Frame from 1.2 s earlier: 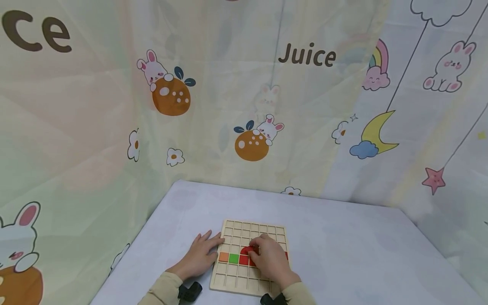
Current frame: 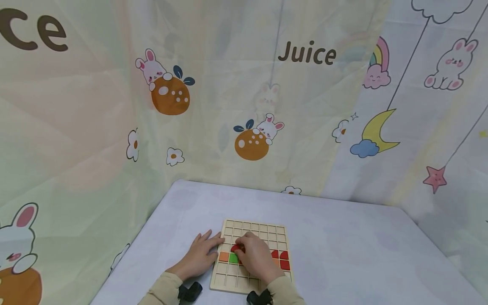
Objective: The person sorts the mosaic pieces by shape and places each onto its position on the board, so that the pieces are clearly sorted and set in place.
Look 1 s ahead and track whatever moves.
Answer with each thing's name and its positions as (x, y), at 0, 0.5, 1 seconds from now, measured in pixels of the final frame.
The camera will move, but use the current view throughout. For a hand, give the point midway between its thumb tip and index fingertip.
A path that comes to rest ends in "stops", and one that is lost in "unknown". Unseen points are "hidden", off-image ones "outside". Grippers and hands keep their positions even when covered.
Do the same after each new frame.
right hand: (235, 250) (235, 251) (249, 244)

